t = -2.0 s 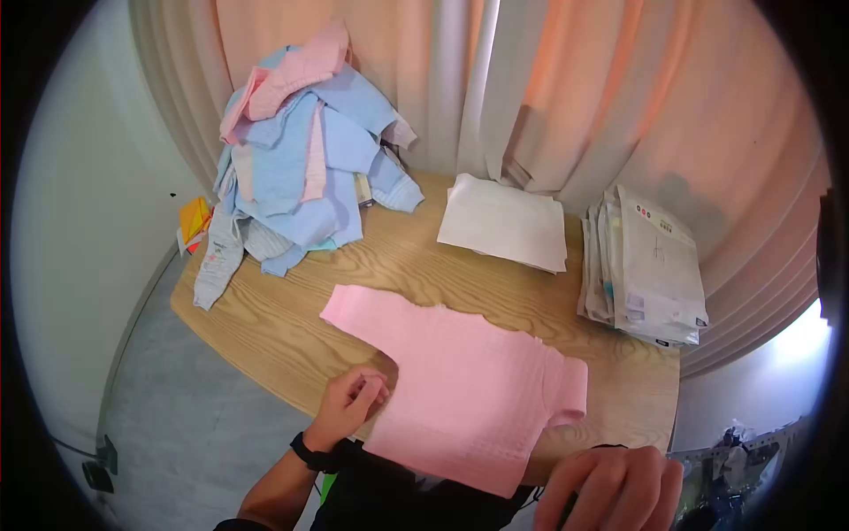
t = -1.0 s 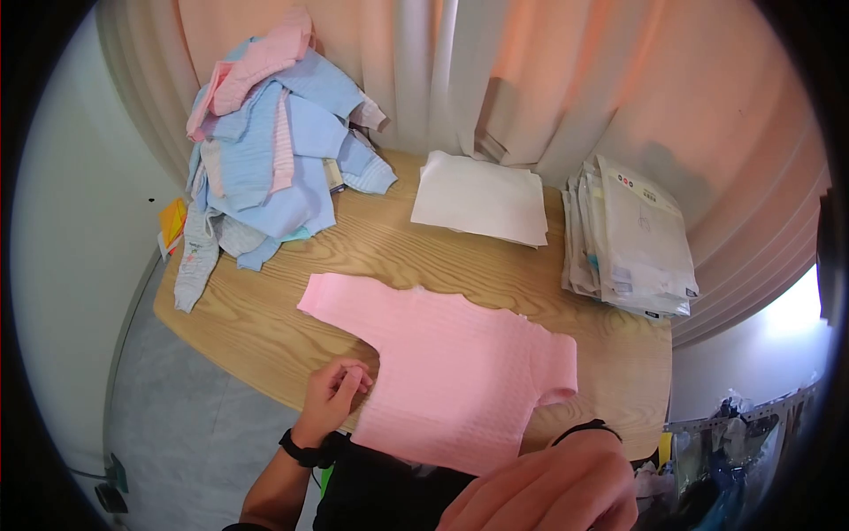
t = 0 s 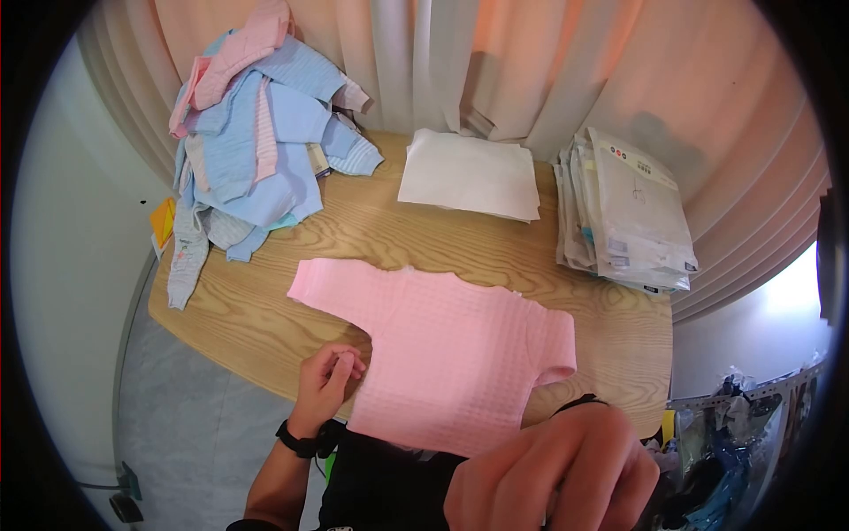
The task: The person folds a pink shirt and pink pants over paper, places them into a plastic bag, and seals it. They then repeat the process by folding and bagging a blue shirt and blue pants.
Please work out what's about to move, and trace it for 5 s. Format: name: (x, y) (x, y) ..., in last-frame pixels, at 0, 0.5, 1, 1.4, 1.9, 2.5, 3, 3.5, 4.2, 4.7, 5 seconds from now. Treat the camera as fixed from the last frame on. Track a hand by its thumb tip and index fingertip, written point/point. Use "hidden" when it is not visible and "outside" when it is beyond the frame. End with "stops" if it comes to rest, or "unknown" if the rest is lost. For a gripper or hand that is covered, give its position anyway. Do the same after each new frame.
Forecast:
pink shirt: (444, 356) (444, 356) (444, 356) (444, 356) (444, 356) (451, 362) (442, 344) (429, 395) stops
white paper sheet: (470, 174) (470, 174) (470, 174) (470, 174) (470, 174) (470, 174) (468, 162) (430, 317) (426, 340) stops
right hand: outside outside outside outside outside (542, 211)/(540, 209) (543, 209)/(532, 197) (499, 410)/(508, 367) (558, 339)/(560, 306) (482, 360)/(478, 313) (468, 381)/(468, 331)

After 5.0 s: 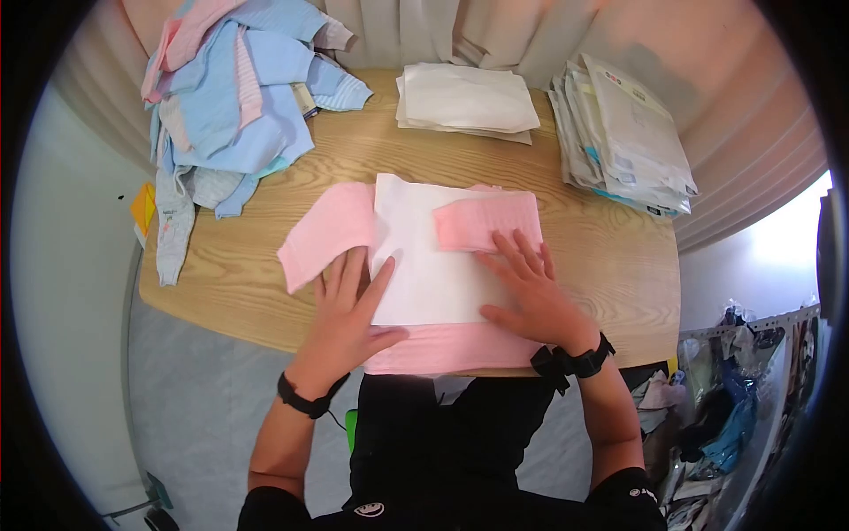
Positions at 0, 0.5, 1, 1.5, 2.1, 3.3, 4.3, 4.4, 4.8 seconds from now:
pink shirt: (454, 332) (458, 262) (456, 261) (460, 270) (460, 267) (459, 267) (597, 276) stops
white paper sheet: (438, 263) (438, 263) (438, 263) (455, 292) (457, 282) (460, 286) (599, 294) stops
pink pants: (190, 35) (190, 35) (190, 35) (190, 35) (190, 35) (190, 35) (187, 52) (215, 98) (250, 297)
left hand: (402, 330)/(394, 262) (372, 337)/(417, 276) (376, 334)/(418, 264) (372, 371)/(383, 327) (378, 314)/(367, 294) (232, 120)/(226, 102) unknown
right hand: (493, 307)/(487, 253) (491, 308)/(490, 254) (490, 303)/(495, 253) (530, 374)/(530, 328) (542, 313)/(553, 308) (442, 368)/(440, 336) (575, 347)/(600, 326) (553, 351)/(592, 318) (409, 370)/(400, 313)

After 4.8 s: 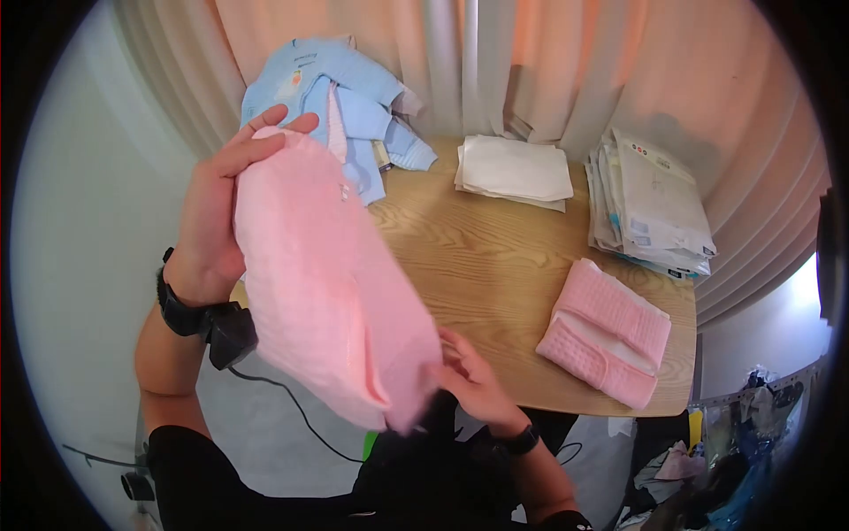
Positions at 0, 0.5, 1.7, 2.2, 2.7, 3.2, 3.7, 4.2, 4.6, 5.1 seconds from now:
pink pants: (332, 279) (440, 285) (428, 296) (428, 302) (429, 305) (398, 303) (339, 283) stops
frosted plastic bag: (661, 196) (661, 196) (661, 196) (661, 196) (661, 196) (661, 196) (660, 197) (678, 177) (493, 275) (493, 284)
left hand: (283, 129)/(295, 111) (413, 213)/(431, 205) (365, 312)/(343, 284) (366, 305)/(365, 284) (420, 334)/(415, 305) (411, 339)/(412, 308) (344, 311)/(340, 283) (344, 309)/(332, 281) (435, 357)/(429, 316) (477, 365)/(472, 327)
right hand: (431, 369)/(434, 327) (383, 419)/(356, 417) (497, 321)/(502, 296) (484, 337)/(491, 305) (487, 331)/(487, 301) (582, 315)/(595, 278) (665, 263)/(661, 230) (685, 249)/(725, 206) (556, 331)/(572, 290) (634, 316)/(646, 288)

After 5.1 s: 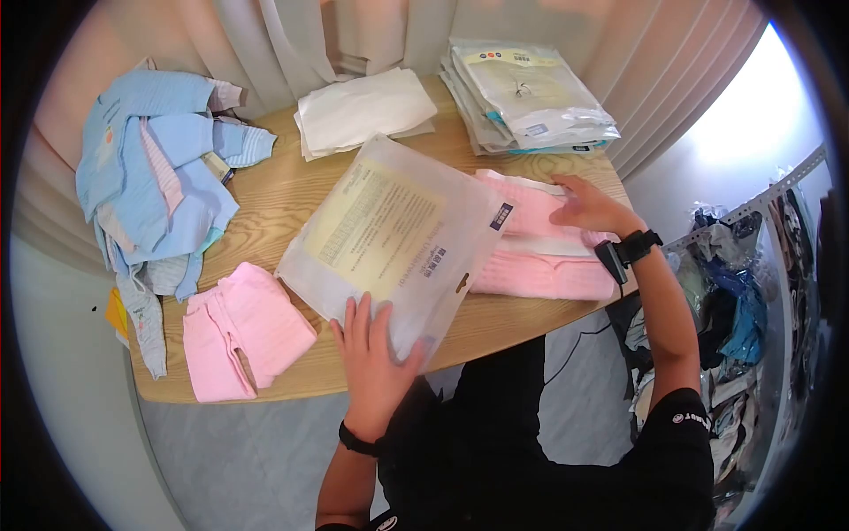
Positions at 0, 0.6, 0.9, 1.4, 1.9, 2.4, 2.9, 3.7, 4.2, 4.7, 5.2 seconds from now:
pink shirt: (550, 239) (561, 323) (564, 348) (514, 311) (523, 300) (490, 287) (446, 281) hidden hidden hidden hidden
white paper sheet: (547, 247) (553, 322) (570, 342) (493, 318) (487, 318) hidden hidden hidden hidden hidden hidden
pink pants: (243, 329) (243, 329) (243, 329) (243, 329) (243, 329) (243, 329) (243, 329) (243, 329) (256, 333) (261, 324) (264, 317)
frosted plastic bag: (391, 248) (389, 230) (387, 233) (406, 255) (420, 255) (454, 270) (418, 281) (451, 267) stops
left hand: (419, 342)/(392, 307) (376, 317)/(373, 305) (378, 318)/(376, 305) (428, 356)/(429, 331) (435, 354)/(431, 326) (503, 390)/(503, 355) (451, 376)/(449, 342) (395, 367)/(385, 340) (227, 379)/(199, 369) (291, 376)/(245, 327) (294, 349)/(267, 326)
right hand: (560, 211)/(560, 177) (602, 327)/(594, 308) (608, 351)/(597, 319) (545, 313)/(539, 297) (540, 308)/(541, 289) (514, 321)/(507, 302) (490, 321)/(481, 300) (480, 303)/(462, 286) (482, 357)/(471, 339) (403, 422)/(376, 398) (408, 413)/(381, 392)

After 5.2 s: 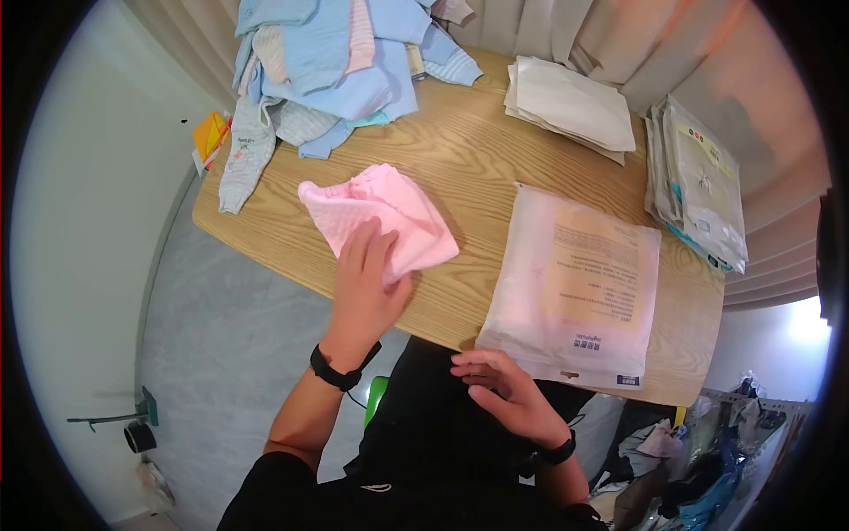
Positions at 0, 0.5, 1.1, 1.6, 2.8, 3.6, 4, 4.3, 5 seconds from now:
pink pants: (385, 220) (474, 307) (567, 318) (566, 339) (560, 346) (595, 392) (615, 427) (605, 421) (590, 430)
left hand: (407, 270)/(399, 232) (449, 377)/(449, 358) (510, 326)/(514, 307) (547, 375)/(554, 352) (573, 383)/(569, 319) (567, 404)/(584, 362) (537, 369)/(566, 349) (539, 348)/(564, 332) (513, 313)/(572, 308)
right hand: (476, 392)/(466, 359) (463, 375)/(466, 318) (616, 370)/(614, 345) (551, 406)/(599, 347) (597, 367)/(604, 350) (636, 389)/(634, 365) (649, 424)/(645, 399) (643, 423)/(636, 392) (626, 433)/(620, 395)

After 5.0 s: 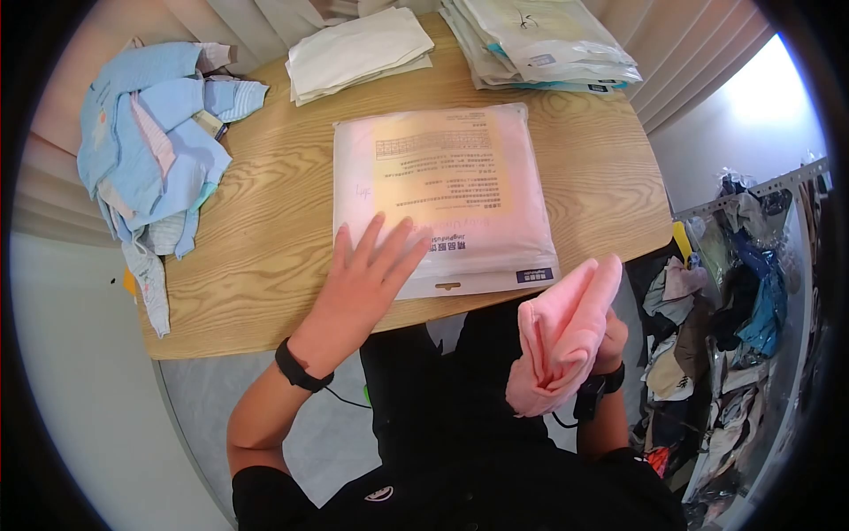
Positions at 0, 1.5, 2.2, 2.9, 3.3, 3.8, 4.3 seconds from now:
pink pants: (561, 335) (477, 252) (450, 287) hidden hidden hidden hidden
frosted plastic bag: (442, 199) (439, 231) (420, 216) (418, 207) (427, 212) (431, 201) (432, 196)
left hand: (375, 279)/(426, 239) (426, 349)/(437, 329) (482, 310)/(465, 271) (482, 303)/(460, 270) (481, 303)/(465, 265) (498, 260)/(484, 237) (478, 233)/(469, 214)
right hand: (593, 323)/(563, 286) (527, 212)/(499, 191) (506, 204)/(463, 195) unknown

